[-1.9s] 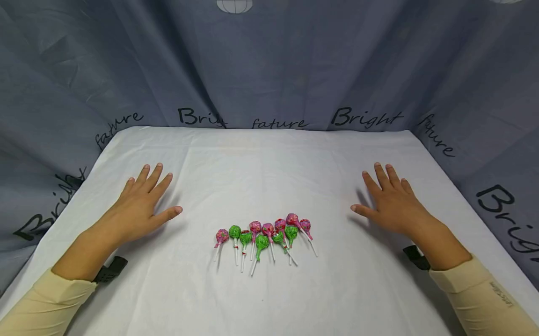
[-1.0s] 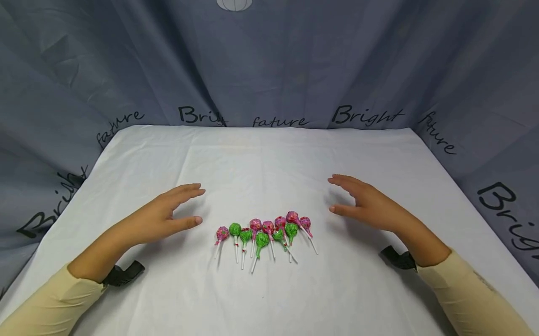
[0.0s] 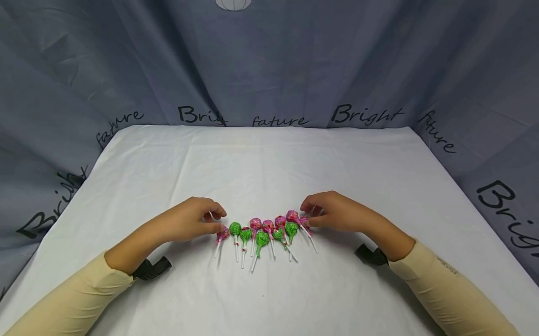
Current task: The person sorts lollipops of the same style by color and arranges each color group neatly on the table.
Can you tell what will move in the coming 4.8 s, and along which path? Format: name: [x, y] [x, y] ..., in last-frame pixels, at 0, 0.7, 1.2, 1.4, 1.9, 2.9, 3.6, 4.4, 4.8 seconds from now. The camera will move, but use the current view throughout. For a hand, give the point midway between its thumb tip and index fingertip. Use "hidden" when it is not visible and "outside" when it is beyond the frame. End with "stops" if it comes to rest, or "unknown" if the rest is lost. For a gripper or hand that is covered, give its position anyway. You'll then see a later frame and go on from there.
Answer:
pink lollipop: [222, 236] [223, 235] [221, 240] [221, 238] [220, 217] [232, 157] [236, 145] stops
left hand: [231, 224] [232, 233] [231, 238] [230, 236] [230, 217] [241, 155] [243, 141] stops

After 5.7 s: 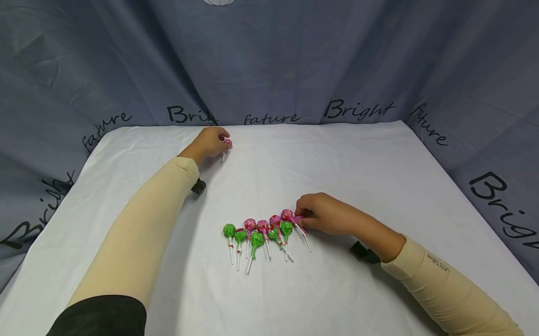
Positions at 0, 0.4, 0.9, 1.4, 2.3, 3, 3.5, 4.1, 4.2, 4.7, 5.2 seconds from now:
pink lollipop: [299, 224] [299, 224] [299, 223] [299, 223] [299, 224] [298, 224] [298, 224] [302, 218] [304, 212] [285, 175] [252, 149]
left hand: [236, 142] [236, 141] [235, 143] [236, 142] [237, 141] [239, 206] [237, 232] stops
right hand: [306, 223] [306, 223] [306, 223] [306, 223] [306, 223] [304, 223] [304, 223] [308, 216] [309, 210] [289, 173] [258, 148]

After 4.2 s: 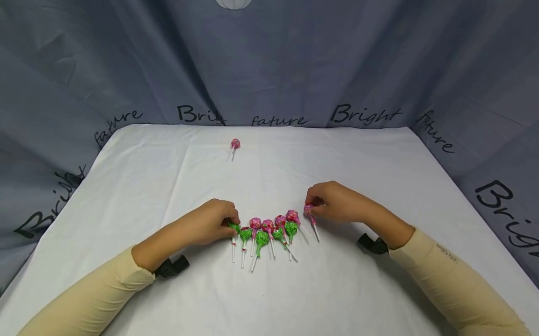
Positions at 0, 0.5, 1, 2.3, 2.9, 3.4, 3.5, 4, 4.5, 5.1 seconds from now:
pink lollipop: [310, 213] [292, 176] [260, 150] [243, 147] stops
right hand: [315, 211] [296, 175] [265, 148] [250, 143] [251, 143] [254, 141] [257, 139] [270, 152] [286, 187] [298, 214]

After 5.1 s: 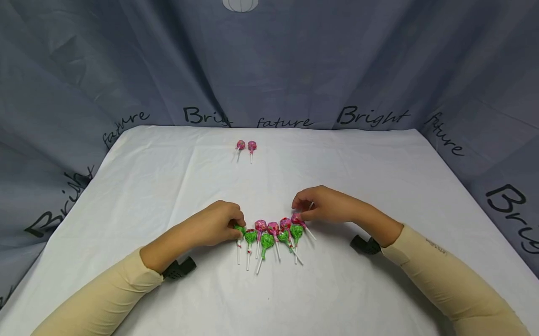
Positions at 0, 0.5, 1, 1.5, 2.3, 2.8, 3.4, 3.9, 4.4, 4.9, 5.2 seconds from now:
green lollipop: [240, 232] [240, 232] [240, 233] [238, 207] [257, 145] [265, 144] [250, 148] [243, 162] [242, 162] [241, 165] [245, 165]
left hand: [248, 234] [249, 234] [248, 234] [246, 207] [265, 144] [273, 142] [257, 148] [248, 161] [248, 159] [247, 162] [251, 161]
right hand: [303, 216] [309, 223] [311, 226] stops

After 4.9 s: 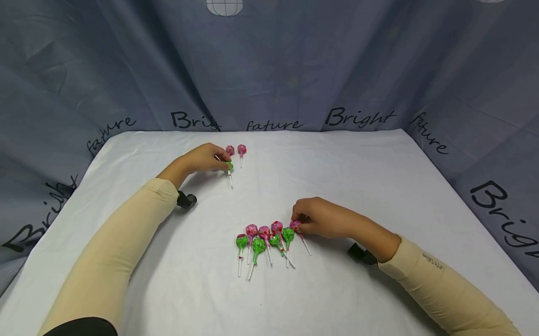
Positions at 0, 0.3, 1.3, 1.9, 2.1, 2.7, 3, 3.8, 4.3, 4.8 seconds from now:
left hand: [236, 165] [241, 164] [234, 171] [236, 175] [236, 174] [235, 172] [234, 173] [250, 240] stops

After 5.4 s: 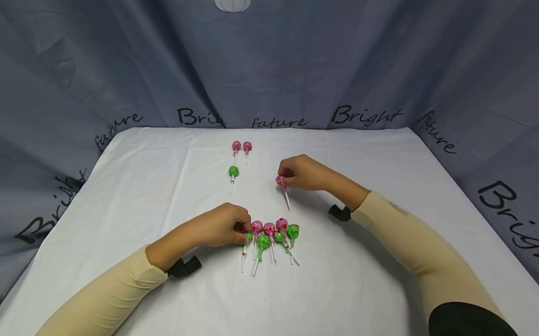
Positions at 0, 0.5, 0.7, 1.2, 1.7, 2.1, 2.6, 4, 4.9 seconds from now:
pink lollipop: [281, 182] [266, 160] [260, 153] [258, 147] stops
right hand: [287, 182] [272, 159] [267, 152] [265, 145] [264, 145] [263, 146] [265, 144] [299, 226] [300, 236]

